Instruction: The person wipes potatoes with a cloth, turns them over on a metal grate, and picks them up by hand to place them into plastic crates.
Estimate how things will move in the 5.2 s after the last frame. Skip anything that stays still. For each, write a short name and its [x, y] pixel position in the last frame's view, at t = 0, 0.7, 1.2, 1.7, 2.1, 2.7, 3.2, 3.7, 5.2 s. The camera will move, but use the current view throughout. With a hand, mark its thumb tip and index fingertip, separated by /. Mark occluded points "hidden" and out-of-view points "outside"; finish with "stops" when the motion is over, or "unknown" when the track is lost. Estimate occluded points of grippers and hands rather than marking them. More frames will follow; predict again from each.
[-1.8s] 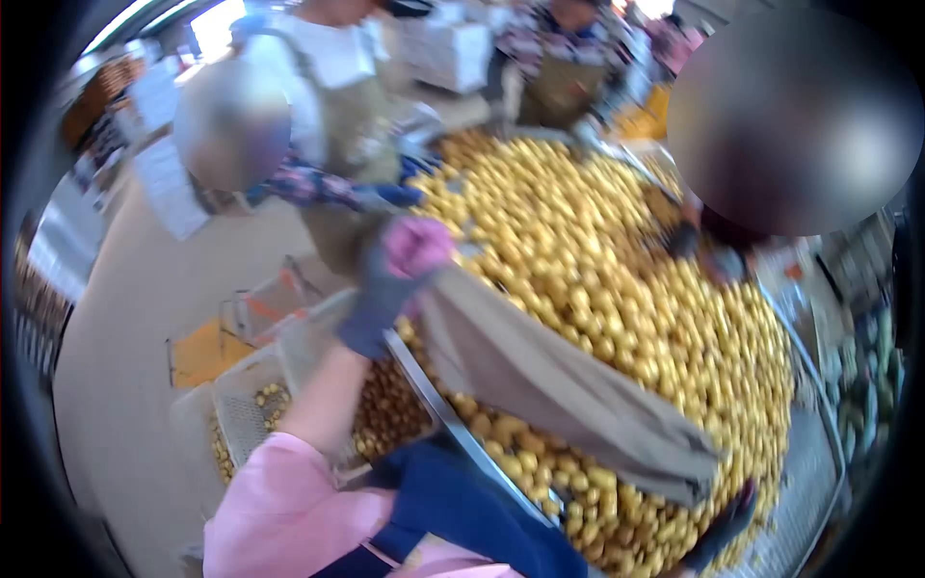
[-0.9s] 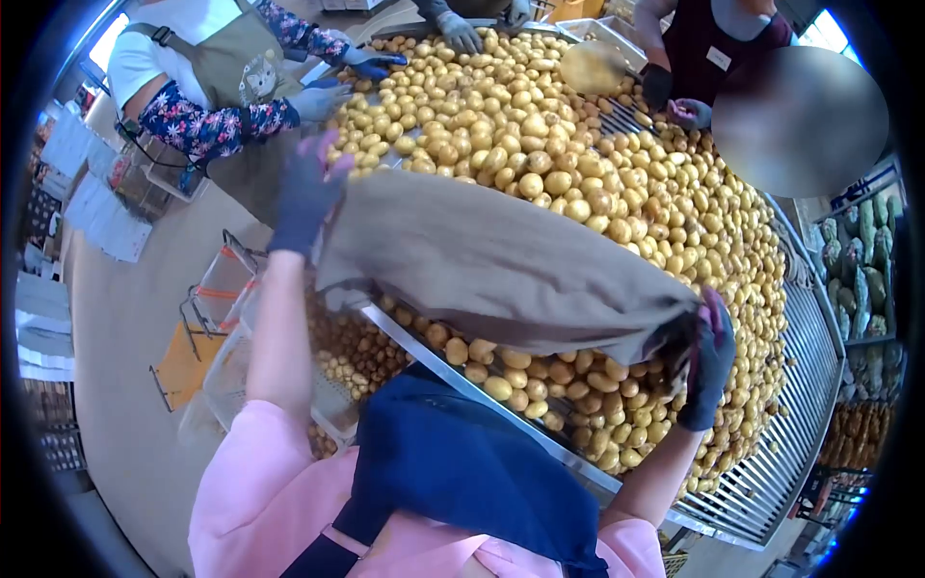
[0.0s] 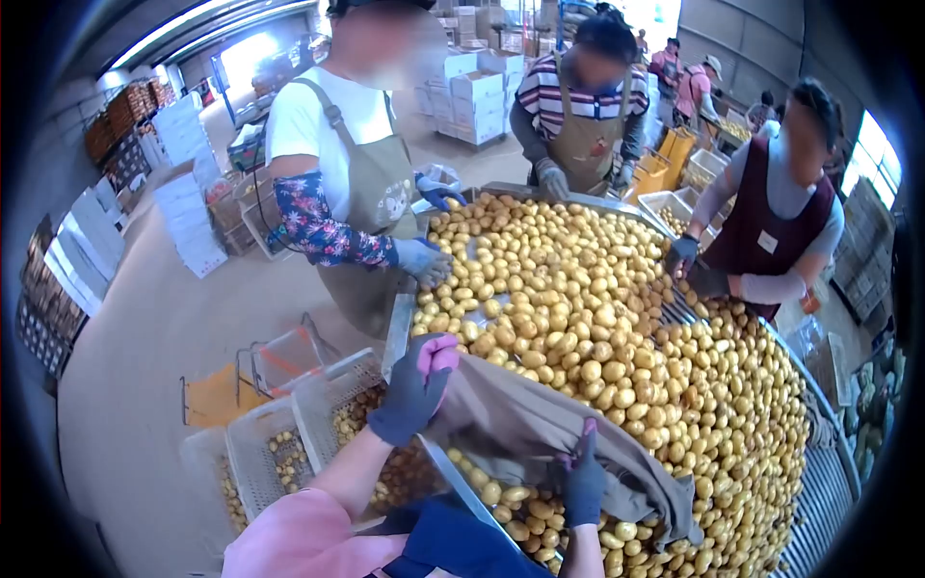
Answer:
grey-brown cloth: [549, 433] [577, 370] [581, 363] [571, 333] [564, 336] [663, 346] [609, 511] [569, 466] [745, 542]
left hand: [452, 359]/[447, 339] [512, 257]/[497, 223] [564, 356]/[564, 314] [532, 335]/[535, 313] [509, 368]/[505, 344] [538, 362]/[530, 348] [482, 506]/[485, 483] [555, 491]/[560, 461] [580, 555]/[567, 539]
right hand: [557, 456]/[596, 426] [708, 362]/[731, 340] [602, 348]/[613, 321] [607, 337]/[609, 324] [622, 351]/[626, 355] [787, 355]/[799, 318] outside [602, 516]/[618, 495] unknown

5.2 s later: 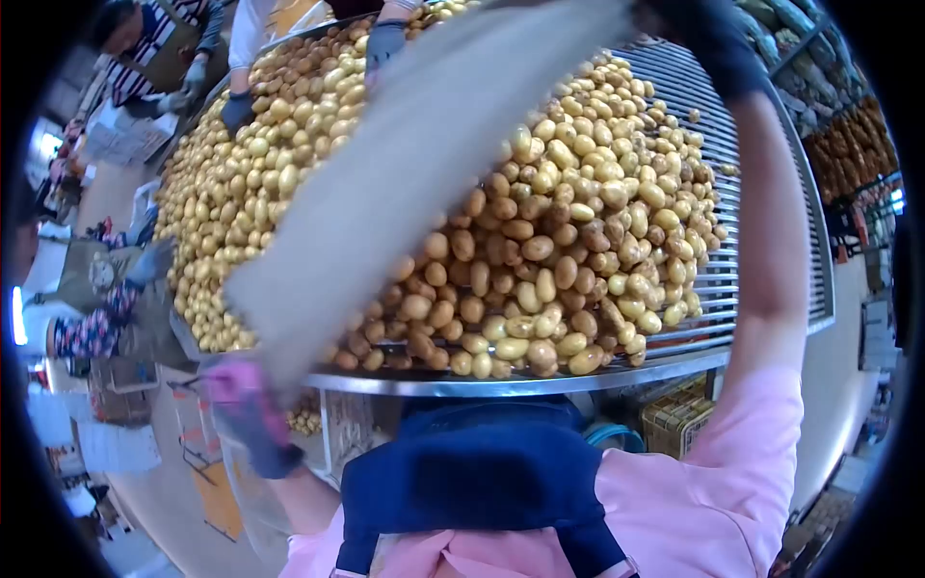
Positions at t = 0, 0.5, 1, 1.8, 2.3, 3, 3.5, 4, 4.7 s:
grey-brown cloth: [412, 173] [486, 232] [391, 179] [322, 187] [359, 190] [367, 262] [588, 156] [747, 353] [517, 284]
left hand: [246, 365]/[245, 356] [480, 332]/[452, 298] [364, 221]/[321, 211] [322, 245]/[299, 228] [358, 282]/[345, 271] [220, 343]/[218, 323] [384, 346]/[372, 314] [625, 405]/[651, 375] [412, 316]/[409, 285]
right hand: outside [579, 245]/[587, 192] [439, 179]/[424, 155] [387, 229]/[378, 209] [446, 57]/[470, 89] [442, 215]/[441, 202] [675, 82]/[666, 38] [782, 296]/[791, 281] [448, 281]/[444, 265]

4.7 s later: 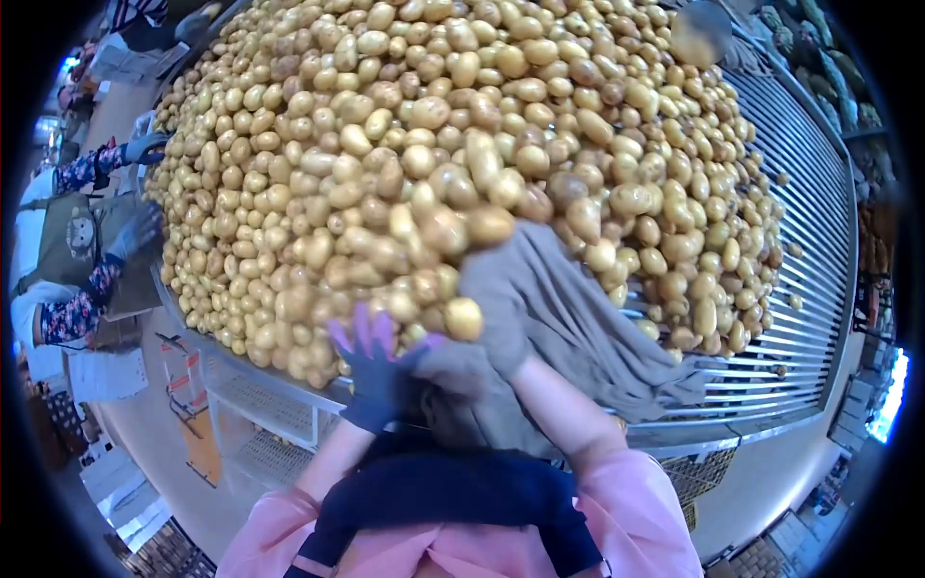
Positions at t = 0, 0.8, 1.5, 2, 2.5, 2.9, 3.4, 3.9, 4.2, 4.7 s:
grey-brown cloth: [556, 340] [832, 466] [756, 382] [655, 277] [335, 212] [290, 229] [727, 463] [623, 413] [499, 328] [621, 200]
left hand: [430, 355]/[433, 332] [578, 529]/[588, 460] [701, 426]/[691, 412] [517, 389]/[516, 359] [233, 321]/[228, 305] [223, 348]/[221, 337] [449, 547]/[464, 511] [438, 451]/[440, 419] [341, 346]/[343, 304] [306, 195]/[326, 142]

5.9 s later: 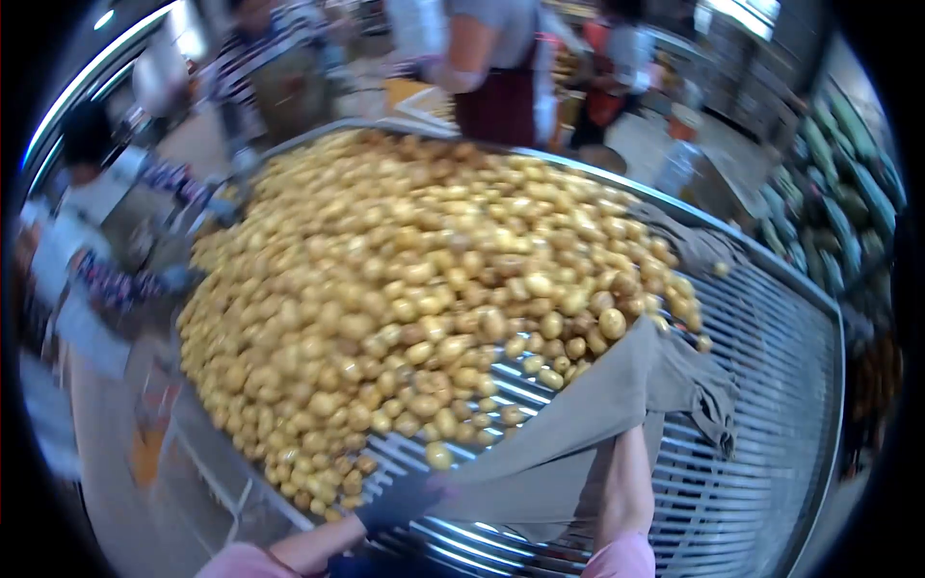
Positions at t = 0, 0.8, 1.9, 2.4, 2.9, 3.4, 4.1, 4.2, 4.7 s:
grey-brown cloth: [593, 426] [291, 458] [282, 452] [297, 350] [242, 363] [240, 475] [225, 357] [224, 355] [156, 401]
left hand: [455, 492]/[453, 483] [244, 441]/[227, 414] [257, 469]/[288, 470] [279, 419]/[291, 419] [173, 354]/[181, 343] [230, 442]/[232, 413] [252, 369]/[255, 352] [251, 375]/[257, 361] [177, 354]/[195, 330]
right hand: [629, 369]/[638, 364] [358, 450]/[362, 439] [554, 450]/[570, 440] [411, 307]/[415, 301] [235, 327]/[239, 325] [500, 474]/[506, 472] [272, 339]/[277, 334] [270, 341]/[272, 331] [273, 355]/[293, 334]

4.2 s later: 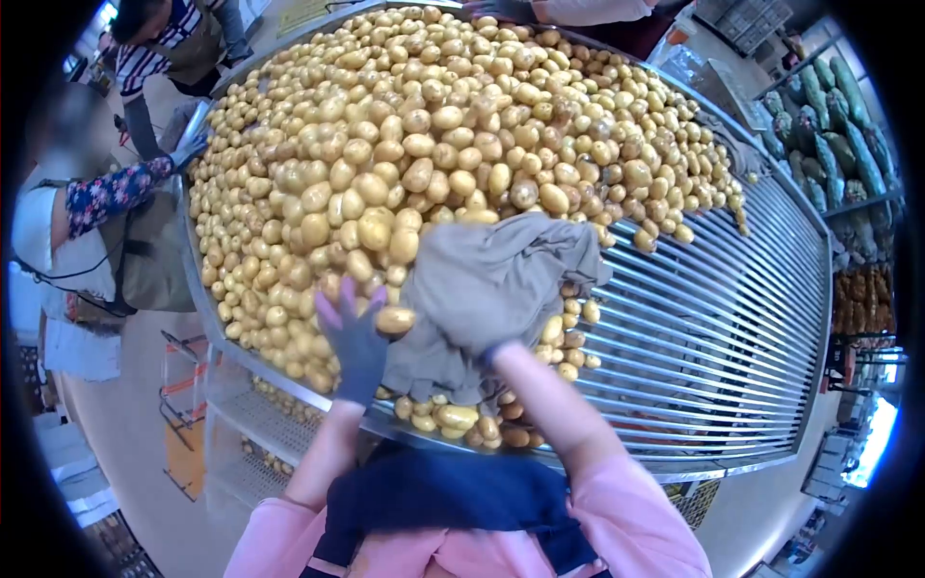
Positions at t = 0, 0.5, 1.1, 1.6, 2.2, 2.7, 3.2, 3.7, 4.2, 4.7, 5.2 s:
grey-brown cloth: [484, 296] [541, 284] [614, 415] [471, 302] [790, 447] [691, 428] [686, 420] stops
left hand: [373, 311]/[383, 290] [371, 334]/[376, 276] [477, 472]/[508, 457] [391, 351]/[385, 327] [608, 554]/[691, 512] [362, 406]/[348, 380] [399, 446]/[388, 431] [414, 471]/[412, 453] [190, 556]/[181, 547] [224, 493]/[223, 491] [257, 419]/[240, 406]
right hand: [434, 256]/[433, 243] [666, 268]/[675, 241] [599, 428]/[605, 413] [417, 288]/[416, 274] [797, 469]/[813, 450] [672, 476]/[683, 470] [561, 349]/[552, 338] [514, 336]/[519, 302] [502, 394]/[484, 375] [510, 384]/[513, 360] [527, 406]/[561, 380]

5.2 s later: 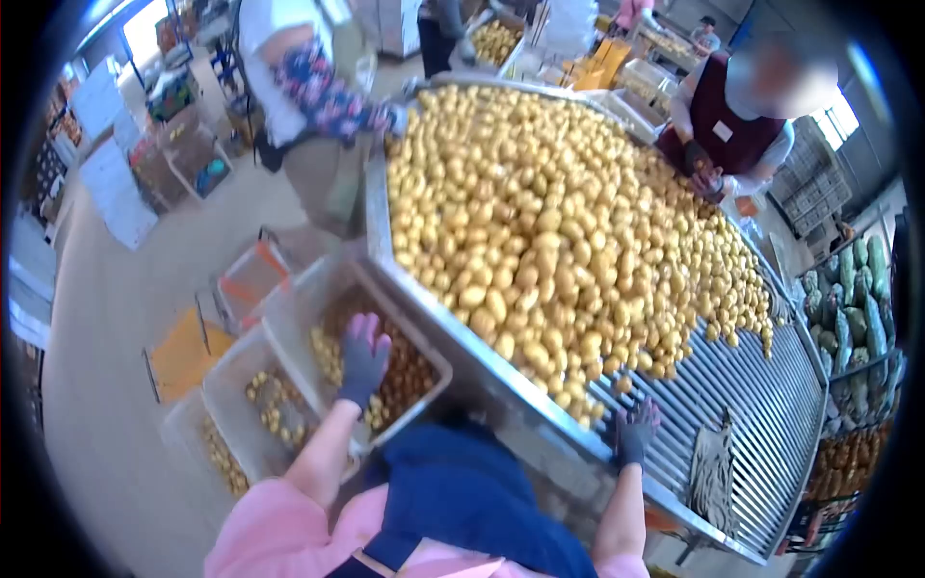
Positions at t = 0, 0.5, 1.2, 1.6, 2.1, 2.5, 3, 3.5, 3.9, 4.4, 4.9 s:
oval yellow-brown potato: hidden hidden hidden hidden hidden hidden [482, 276] [405, 337] hidden hidden hidden
left hand: [388, 349]/[372, 328] [500, 320]/[493, 290] [510, 222]/[511, 202] [485, 159]/[478, 169] [445, 179]/[431, 166] [444, 253]/[431, 244] [477, 255]/[488, 249] [414, 303]/[401, 292] [552, 300]/[556, 273] [570, 256]/[571, 243] [459, 290]/[451, 273]
right hand: [618, 424]/[646, 410] [625, 409]/[643, 391] [623, 405]/[640, 389] [641, 397]/[650, 382] [656, 389]/[662, 380] [600, 344]/[600, 324] [578, 324]/[580, 310] [590, 310]/[593, 292] [560, 327]/[562, 308] [586, 313]/[587, 293] [619, 328]/[635, 309]

